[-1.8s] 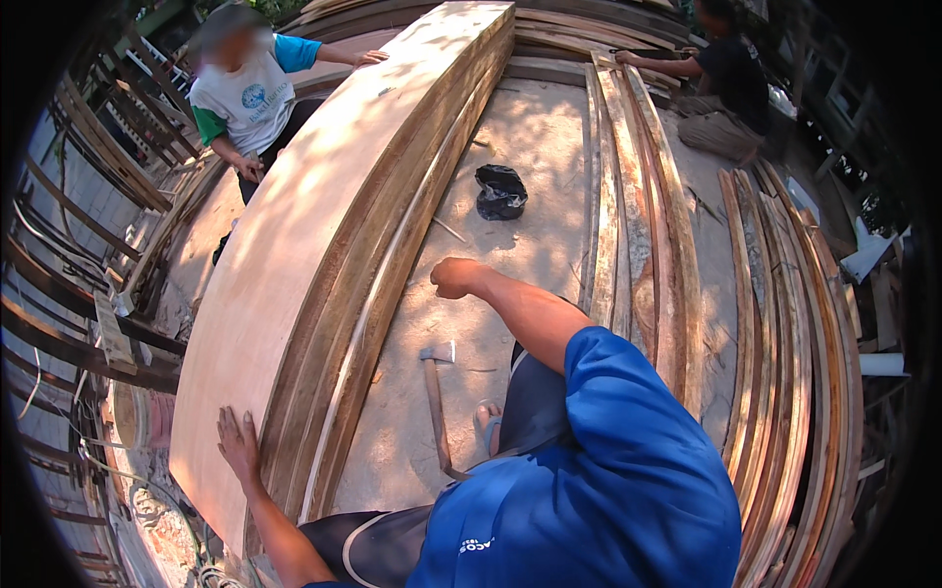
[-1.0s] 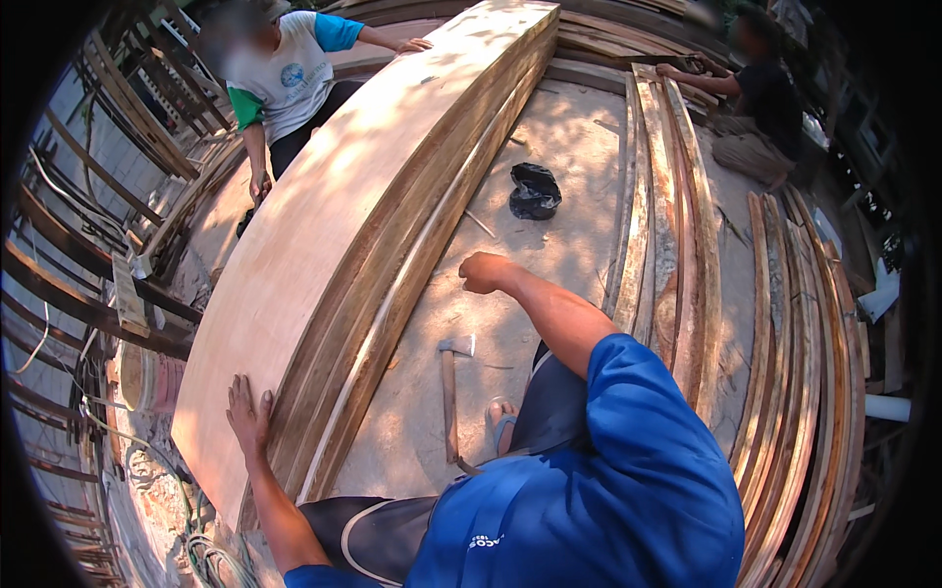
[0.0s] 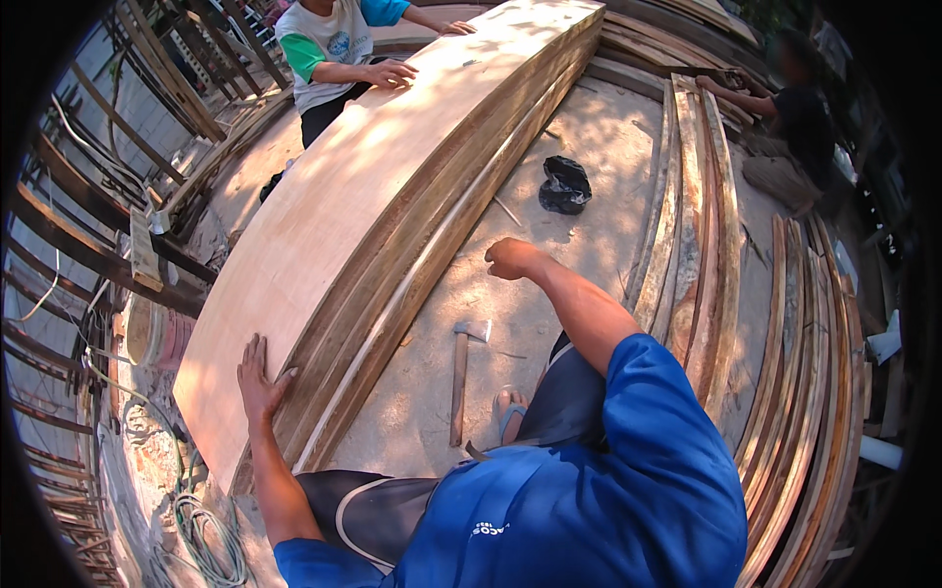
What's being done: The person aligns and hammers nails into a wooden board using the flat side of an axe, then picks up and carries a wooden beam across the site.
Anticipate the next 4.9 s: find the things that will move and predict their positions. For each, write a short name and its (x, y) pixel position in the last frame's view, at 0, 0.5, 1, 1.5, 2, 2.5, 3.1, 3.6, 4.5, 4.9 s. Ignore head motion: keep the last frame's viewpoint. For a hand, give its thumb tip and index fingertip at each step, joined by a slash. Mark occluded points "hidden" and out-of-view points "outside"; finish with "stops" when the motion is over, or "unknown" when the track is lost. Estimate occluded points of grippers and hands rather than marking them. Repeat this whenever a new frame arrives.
left hand: (293, 372)/(262, 336) (293, 370)/(261, 337) (292, 368)/(262, 334) (347, 298)/(321, 256) (342, 292)/(318, 258) (340, 291)/(317, 260) (338, 292)/(315, 262) stops
right hand: (493, 270)/(492, 264) (492, 272)/(491, 260) (493, 271)/(492, 259) (488, 270)/(488, 257) (486, 271)/(484, 258) (490, 268)/(490, 255) (492, 268)/(492, 256) (497, 269)/(495, 257) (499, 264)/(498, 252) (501, 254)/(501, 242)

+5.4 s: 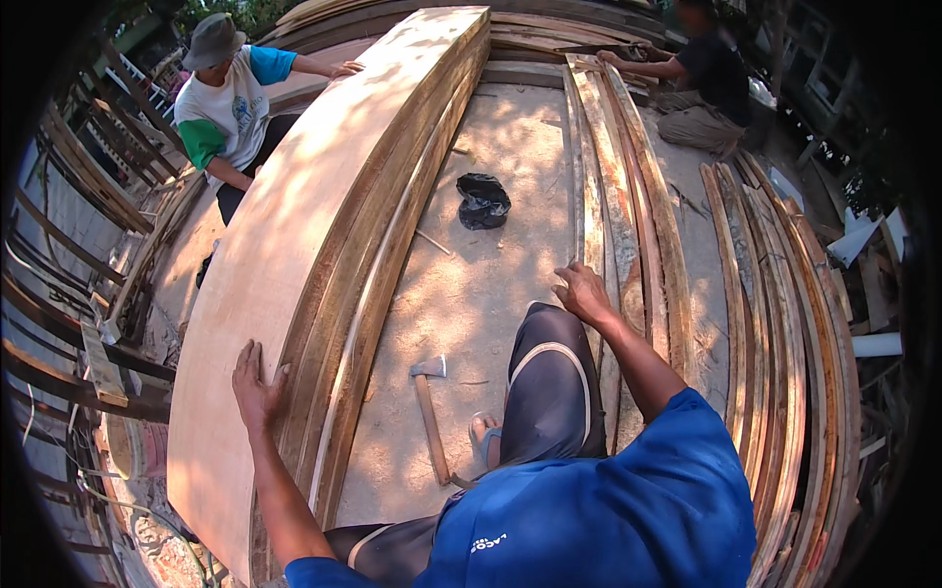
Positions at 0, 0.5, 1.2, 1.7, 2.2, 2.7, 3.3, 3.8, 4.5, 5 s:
rough brown wooden beam: (626, 253) (626, 253) (626, 253) (626, 253) (626, 253) (623, 288) (613, 261) (603, 248) (615, 212) hidden
right hand: (557, 288)/(559, 272) (630, 355)/(651, 333) (622, 365)/(652, 338) (624, 365)/(656, 338) (632, 369)/(666, 346) (630, 370)/(666, 353) (619, 384)/(646, 365) (603, 410)/(630, 382) (654, 573)/(675, 553) unknown

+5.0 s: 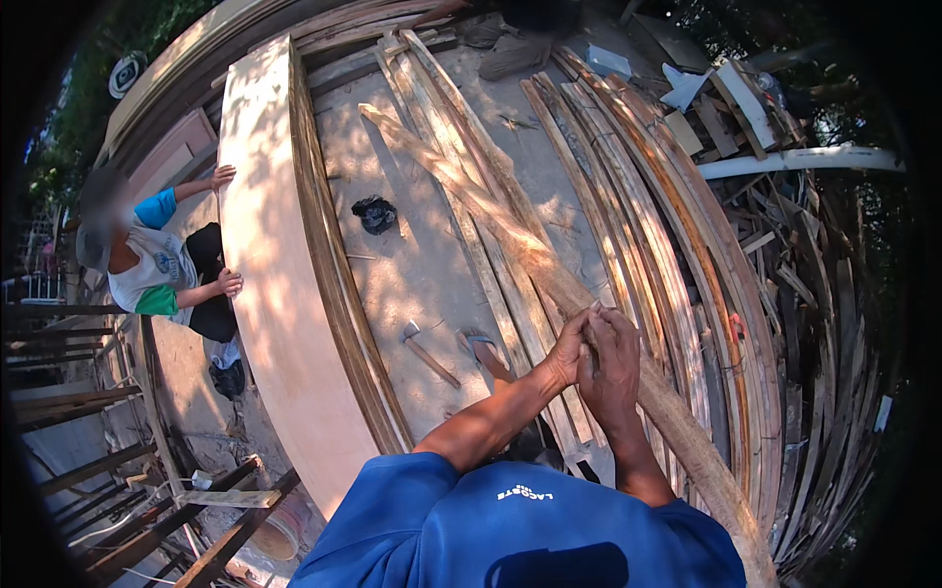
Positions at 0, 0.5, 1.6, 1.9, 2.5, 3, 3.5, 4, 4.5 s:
rough brown wooden beam: (542, 265) (652, 275) (172, 371) (194, 415) (351, 368) (378, 341) (324, 291) (340, 302) (382, 341)
left hand: (591, 305)/(621, 311) (558, 176)/(624, 213) unknown
right hand: (590, 354)/(599, 324) (787, 487)/(836, 394) (195, 405)/(180, 358) (309, 239)/(312, 277) (363, 347)/(367, 348) (376, 360)/(384, 357) (307, 293)/(313, 291) (317, 272)/(325, 270) (331, 251)/(336, 251)

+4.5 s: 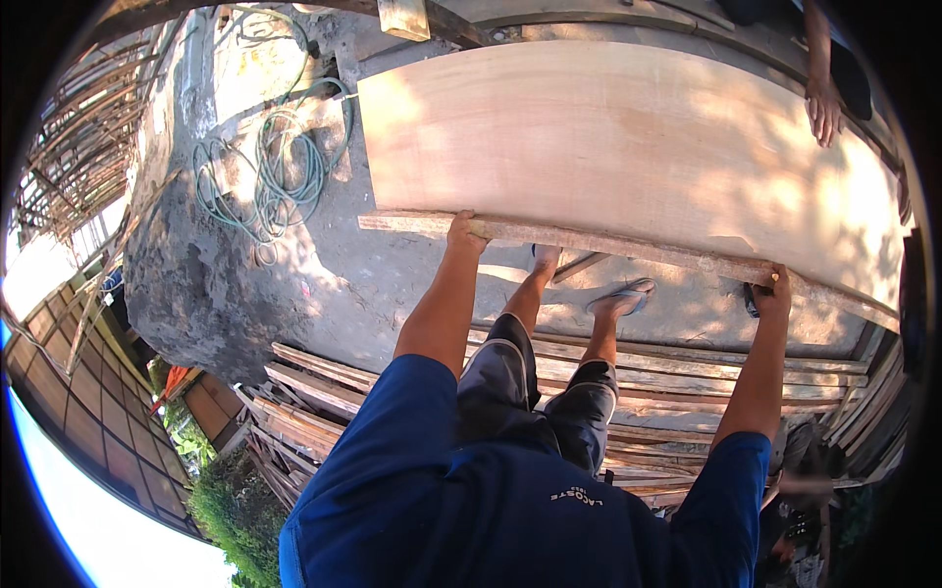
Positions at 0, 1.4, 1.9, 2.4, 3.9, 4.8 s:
rough brown wooden beam: (648, 250) (779, 291) (786, 305) (811, 384) stops
pale weathered wooden beam: hidden hidden hidden (638, 373) (661, 414) (634, 544)
left hand: (471, 206)/(475, 201) (461, 190)/(472, 190) (460, 181)/(474, 201) (520, 255)/(513, 248) (506, 313)/(514, 269) (572, 523)/(571, 505)
right hand: (775, 261)/(770, 259) (763, 251)/(757, 256) (749, 267)/(736, 269) (528, 407)/(517, 411) (561, 384)/(575, 374) (504, 542)/(512, 544)

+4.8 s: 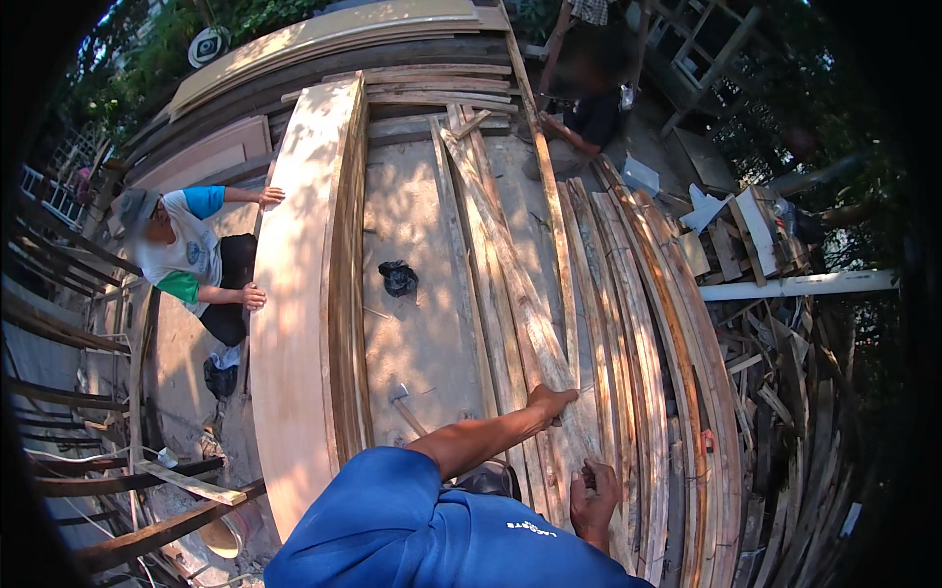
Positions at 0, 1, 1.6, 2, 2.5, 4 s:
pale weathered wooden beam: (536, 323) (657, 283) (717, 211) outside (276, 293) (311, 378)
left hand: (580, 391)/(564, 401) (629, 284)/(636, 233) (672, 240)/(688, 164) (593, 71)/(551, 22) (270, 358)/(232, 310) (258, 547)/(271, 531)
right hand: (573, 477)/(583, 464) (727, 379)/(750, 364) (796, 280)/(800, 266) (735, 113)/(783, 51) (475, 336)/(477, 340) (316, 381)/(337, 371)

